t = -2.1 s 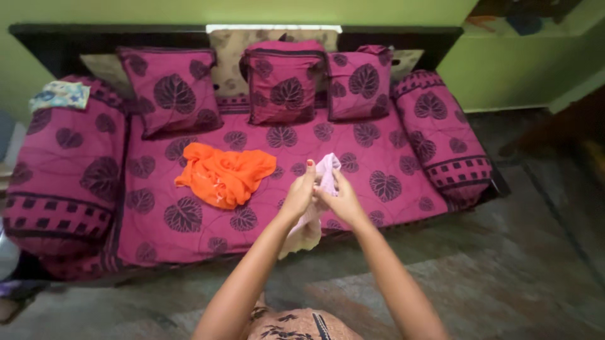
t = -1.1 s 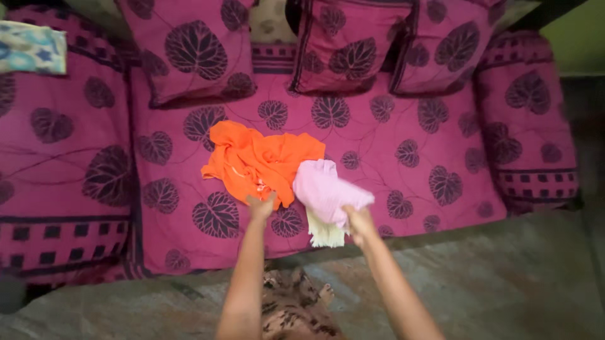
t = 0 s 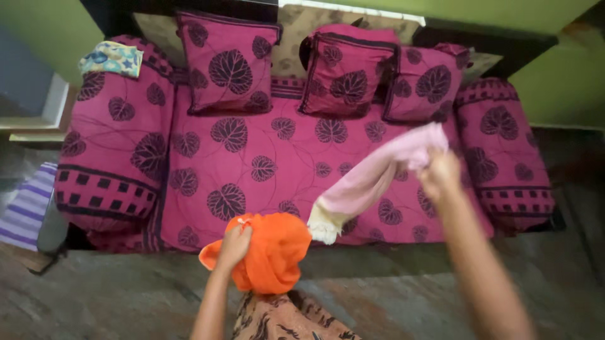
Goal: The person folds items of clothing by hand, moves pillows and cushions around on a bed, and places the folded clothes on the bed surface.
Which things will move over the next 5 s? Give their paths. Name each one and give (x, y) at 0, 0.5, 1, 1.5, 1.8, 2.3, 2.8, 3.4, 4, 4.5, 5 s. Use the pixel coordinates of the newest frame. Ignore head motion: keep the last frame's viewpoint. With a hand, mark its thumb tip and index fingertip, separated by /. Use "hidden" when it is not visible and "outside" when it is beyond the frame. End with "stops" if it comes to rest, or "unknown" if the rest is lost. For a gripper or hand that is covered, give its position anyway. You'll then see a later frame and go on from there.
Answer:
pink towel with cream fringed end: (373, 178) (388, 26) (280, 268) (337, 163) (319, 177) (378, 151) (263, 271) outside outside outside outside
orange scarf: (267, 251) (210, 204) (194, 240) (197, 93) (186, 88) (208, 140) stops
left hand: (249, 227)/(249, 231) (146, 216)/(148, 207) (149, 160)/(150, 150) (111, 16)/outside (216, 156)/(205, 135) (197, 226)/(201, 221) (231, 265)/(237, 257) (215, 330)/(218, 310) outside outside outside
right hand: (434, 147)/(425, 144) (299, 167)/(297, 164) (296, 252)/(289, 261) (373, 174)/(366, 174) (348, 193)/(344, 184) (435, 151)/(431, 140) (264, 311)/(256, 310) (254, 285)/(245, 290) outside/(234, 337) outside outside

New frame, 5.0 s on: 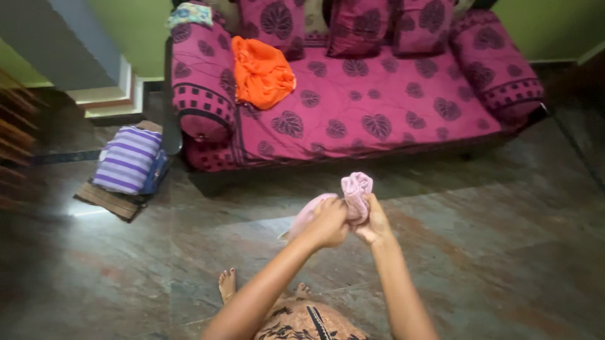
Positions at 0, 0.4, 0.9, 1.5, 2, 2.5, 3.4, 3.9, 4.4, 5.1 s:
pink towel with cream fringed end: (345, 200) (385, 108) (220, 272) (264, 82) (298, 103) (196, 134) (309, 86) (301, 143) stops
orange scarf: (261, 73) (261, 73) (261, 73) (261, 73) (261, 73) (261, 73) (261, 73) (261, 73) (268, 63) (260, 20)
left hand: (346, 224)/(347, 206) (242, 182)/(239, 163) (187, 193)/(190, 188) (197, 94)/(195, 72) (155, 100)/(161, 100) (148, 70)/(155, 70) (242, 80)/(245, 79) (246, 90)/(249, 92) (241, 98)/(244, 100) (295, 29)/(299, 26)
right hand: (365, 190)/(348, 188) (377, 91)/(383, 82) (224, 236)/(221, 234) (240, 79)/(234, 75) (293, 27)/(292, 13) (189, 121)/(195, 118) (290, 31)/(301, 23) (269, 95)/(272, 96) (260, 99)/(264, 90) (292, 36)/(289, 33)

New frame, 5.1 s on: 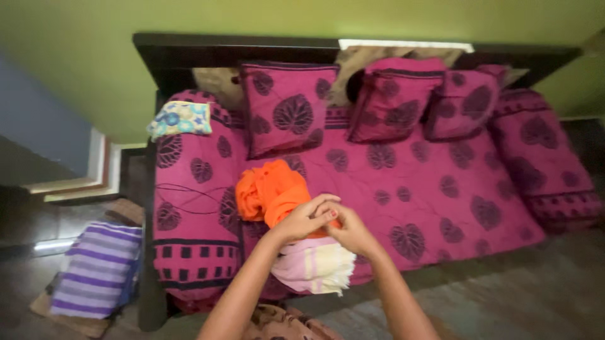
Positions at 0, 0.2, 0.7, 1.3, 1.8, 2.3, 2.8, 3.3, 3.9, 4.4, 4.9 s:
orange scarf: (276, 192) (308, 224) (398, 274) (442, 215) (439, 221) (462, 175) (478, 181) (470, 166) (480, 189) (550, 238) (569, 272)
left hand: (329, 214)/(332, 200) (349, 246)/(348, 233) (393, 224)/(390, 218) (451, 178)/(438, 180) (528, 158)/(533, 145) (411, 174)/(386, 179) (435, 157)/(429, 155) (413, 152)/(419, 162) (515, 132)/(514, 129) outside (596, 270)/(566, 263)
right hand: (324, 224)/(320, 219) (397, 228)/(395, 223) (514, 259)/(516, 247) outside (528, 164)/(508, 152) outside outside outside (597, 118)/(592, 112) outside/(604, 182) outside

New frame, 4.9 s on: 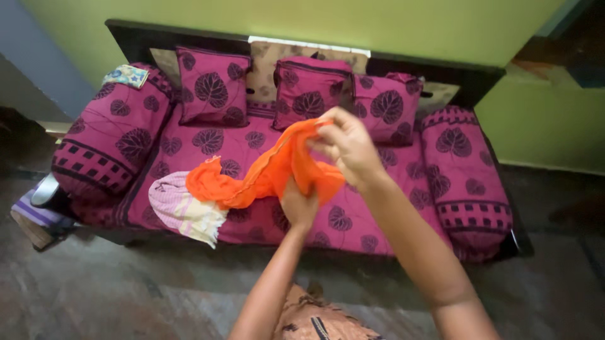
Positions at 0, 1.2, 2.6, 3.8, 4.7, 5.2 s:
orange scarf: (284, 170) (460, 252) (380, 231) (322, 224) (375, 118) (379, 249)
left hand: (319, 182)/(296, 172) (372, 278)/(370, 263) (336, 217)/(336, 210) (323, 210)/(315, 184) (342, 135)/(339, 131) (369, 188)/(368, 187)
right hand: (324, 127)/(325, 125) (579, 202)/(583, 190) (404, 218)/(394, 204) (342, 194)/(331, 194) (402, 94)/(401, 79) (392, 214)/(385, 210)

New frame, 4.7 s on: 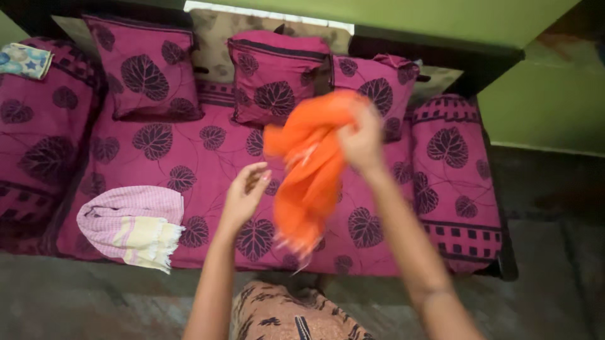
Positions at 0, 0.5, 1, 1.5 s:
orange scarf: (312, 165) (329, 292) (427, 42) (362, 278)
left hand: (270, 181)/(269, 169) (321, 219)/(320, 215) (331, 176)/(332, 171) (338, 194)/(340, 193)
right hand: (353, 129)/(350, 107) (348, 245)/(341, 239) (447, 80)/(444, 58) (365, 232)/(365, 229)

